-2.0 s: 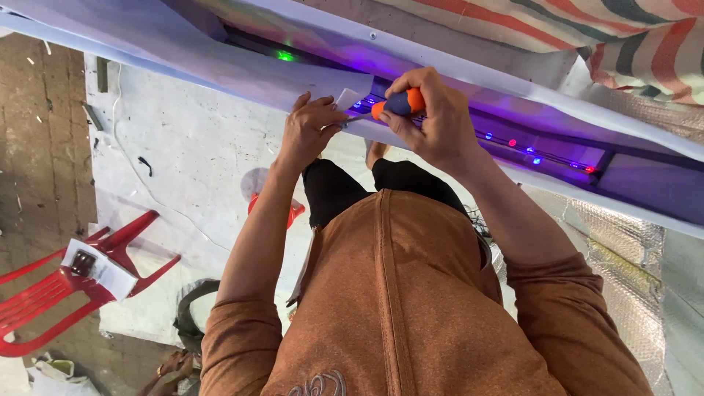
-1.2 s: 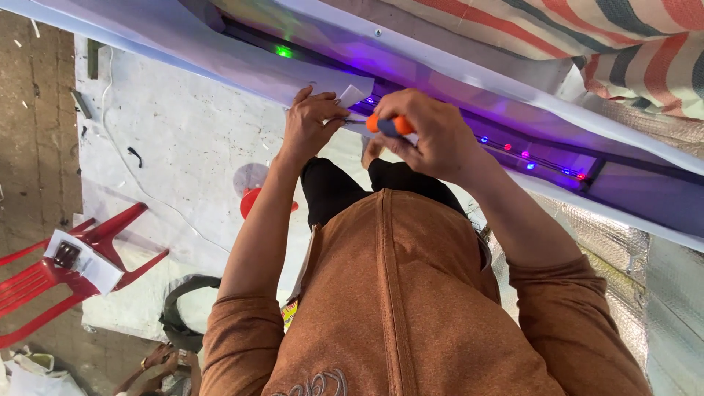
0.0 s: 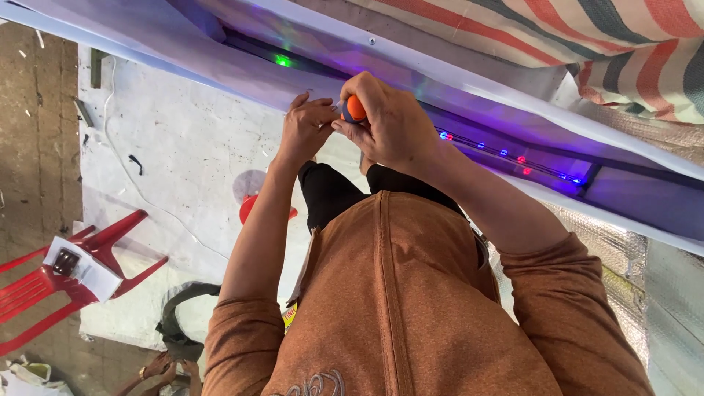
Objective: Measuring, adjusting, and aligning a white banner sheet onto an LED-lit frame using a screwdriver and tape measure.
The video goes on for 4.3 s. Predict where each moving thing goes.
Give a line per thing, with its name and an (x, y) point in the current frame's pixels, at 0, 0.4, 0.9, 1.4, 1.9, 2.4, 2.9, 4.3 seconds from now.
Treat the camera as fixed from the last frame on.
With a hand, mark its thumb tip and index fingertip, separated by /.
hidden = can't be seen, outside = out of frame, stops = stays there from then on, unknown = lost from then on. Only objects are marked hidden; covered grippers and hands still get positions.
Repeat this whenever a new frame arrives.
orange and blue screwdriver: (353, 109) (336, 166) (345, 116) (385, 111) (398, 109) (449, 79) (440, 58) (475, 54)
long white banner sheet: (181, 49) (180, 52) (179, 48) (175, 44) (177, 40) (164, 30) (160, 26) (160, 26)
left hand: (336, 127)/(339, 120) (338, 125)/(340, 124) (334, 125)/(337, 126) (332, 135)/(338, 126) (334, 135)/(341, 123) (334, 127)/(335, 120) (340, 129)/(351, 136) (388, 63)/(407, 40)
right hand: (335, 129)/(351, 97) (336, 175)/(342, 161) (332, 133)/(339, 109) (374, 127)/(395, 91) (389, 117)/(422, 91) (461, 77)/(482, 66) (442, 64)/(467, 47) (472, 77)/(500, 59)

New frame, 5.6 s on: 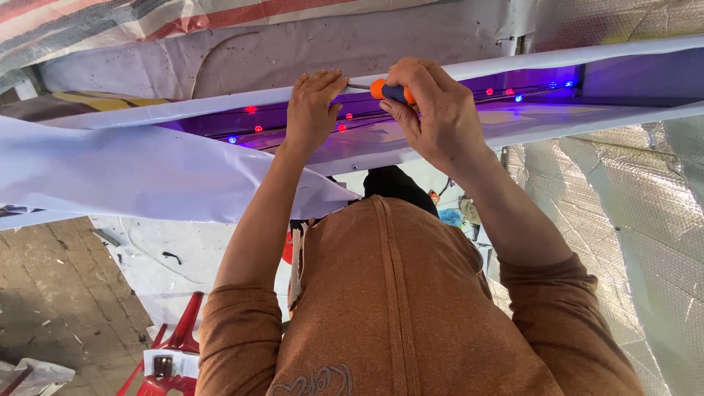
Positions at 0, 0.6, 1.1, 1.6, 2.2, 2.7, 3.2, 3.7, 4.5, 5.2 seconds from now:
orange and blue screwdriver: (382, 89) (378, 86) (371, 71) (409, 70) (426, 60) (429, 52) (426, 52) (424, 53) (425, 56) (465, 122)
left hand: (335, 106)/(346, 80) (334, 104)/(348, 79) (339, 102)/(343, 82) (397, 93)/(402, 74) (399, 95)/(401, 77) (419, 85)/(419, 79) (413, 85)/(420, 68) (414, 83)/(420, 68) (408, 86)/(418, 69) (408, 125)/(410, 126)
right hand: (382, 101)/(392, 87) (388, 85)/(380, 80) (367, 97)/(362, 85) (395, 80)/(420, 66) (413, 83)/(408, 52) (419, 66)/(427, 57) (420, 63)/(427, 60) (418, 66)/(423, 62) (426, 67)/(419, 59) (479, 134)/(495, 109)

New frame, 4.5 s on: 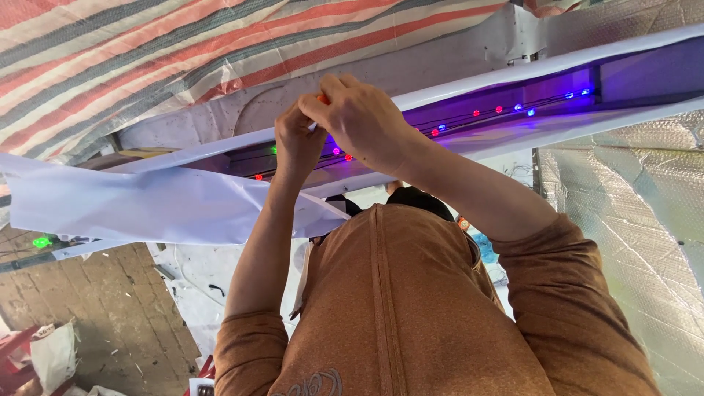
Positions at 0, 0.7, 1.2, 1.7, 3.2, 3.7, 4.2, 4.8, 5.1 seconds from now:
orange and blue screwdriver: (320, 100) (361, 152) (432, 200) (398, 228) (405, 163) (445, 177) (463, 184) (467, 187) (468, 191)
long white banner sheet: (156, 205) (156, 205) (156, 205) (143, 217) (181, 168) (250, 183) (261, 185) (258, 193) (270, 196)
left hand: (327, 124)/(327, 110) (332, 158)/(335, 158) (287, 218)/(283, 174) (256, 218)/(257, 199) outside (123, 263)/(122, 263) (126, 263)/(133, 265) (68, 208)/(66, 194) (68, 206)/(72, 203)
right hand: (324, 109)/(314, 104) (381, 161)/(387, 137) (431, 217)/(442, 208) (388, 232)/(383, 216) (381, 164)/(386, 149) (428, 170)/(436, 159) (450, 174)/(457, 168) (453, 177)/(458, 171) (454, 180)/(463, 176)

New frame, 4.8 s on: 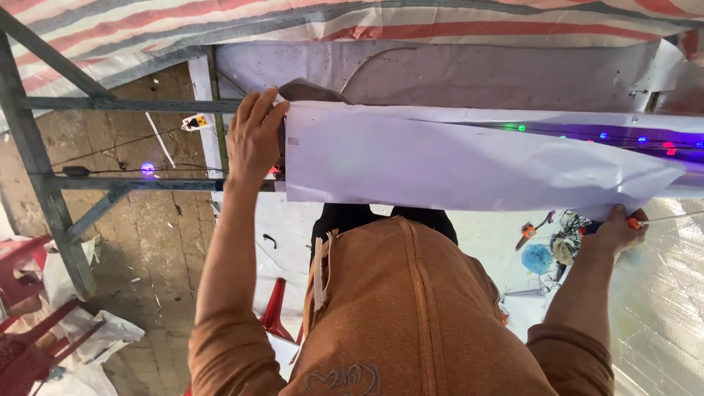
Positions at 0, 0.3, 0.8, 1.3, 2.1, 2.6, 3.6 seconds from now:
orange and blue screwdriver: (636, 223) (632, 228) (625, 227) (640, 222) (654, 206) (651, 200) (626, 217)
long white banner sheet: (462, 165) (474, 171) (473, 172) (498, 170) (513, 163) (506, 160) (488, 177)
left hand: (278, 120)/(284, 106) (281, 118)/(287, 116) (294, 145)/(284, 148) (279, 139)/(278, 148) (303, 168)/(285, 149) (293, 198)/(291, 191) (292, 200)/(276, 188)
right hand: (622, 208)/(631, 204) (619, 211)/(631, 210) (611, 211)/(623, 210) (627, 209)/(643, 209) (635, 195)/(645, 193) (632, 188)/(645, 186) (638, 222)/(640, 222)

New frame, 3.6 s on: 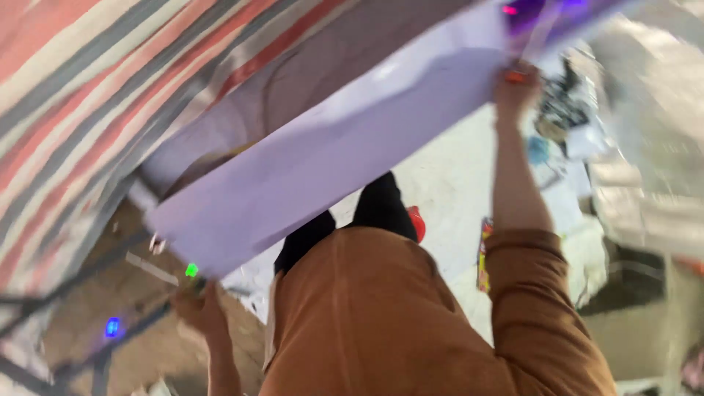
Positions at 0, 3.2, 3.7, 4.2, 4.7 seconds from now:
orange and blue screwdriver: (517, 73) (474, 157) (492, 155) (515, 152) (515, 152)
long white banner sheet: (341, 148) (544, 24) (438, 112) (444, 129) (444, 129)
orange tape measure: (489, 125) (489, 125) (472, 132) (453, 140) (446, 129)
left hand: (211, 281)/(189, 283) (547, 23)/(541, 27) (396, 123)/(404, 124) (435, 139)/(440, 130) (380, 135)/(380, 130)
right hand: (531, 68)/(530, 68) (446, 173)/(452, 172) (462, 164)/(464, 157) (448, 154)/(449, 131) (444, 142)/(438, 122)

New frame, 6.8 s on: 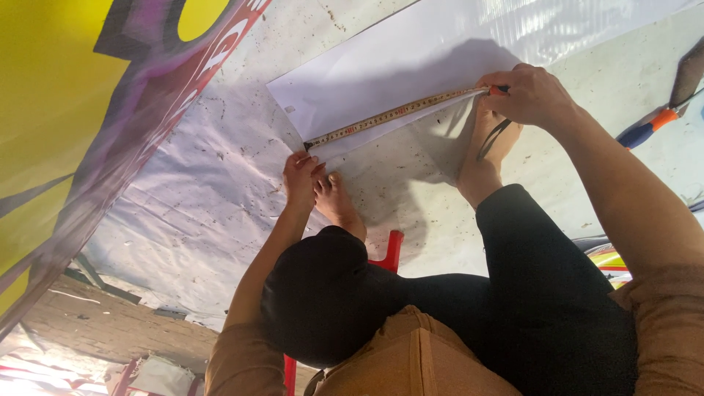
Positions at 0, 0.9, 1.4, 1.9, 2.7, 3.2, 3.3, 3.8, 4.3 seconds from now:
orange tape measure: (496, 91) (506, 89) (505, 90) (499, 97) (621, 68) (621, 67) (619, 66) (599, 69) (594, 66)
left hand: (312, 160)/(305, 153) (307, 154)/(301, 137) (306, 155)/(299, 136) (294, 149)/(296, 141) (249, 170)/(248, 162) (241, 178)/(240, 171) (239, 178)/(240, 171) (233, 183)/(233, 175) (242, 191)/(241, 184)
right hand: (491, 102)/(483, 84) (498, 101)/(487, 80) (499, 101)/(486, 81) (494, 109)/(483, 87) (607, 85)/(621, 60) (616, 78)/(627, 58) (612, 83)/(629, 58) (601, 86)/(604, 65) (595, 80)/(600, 54)

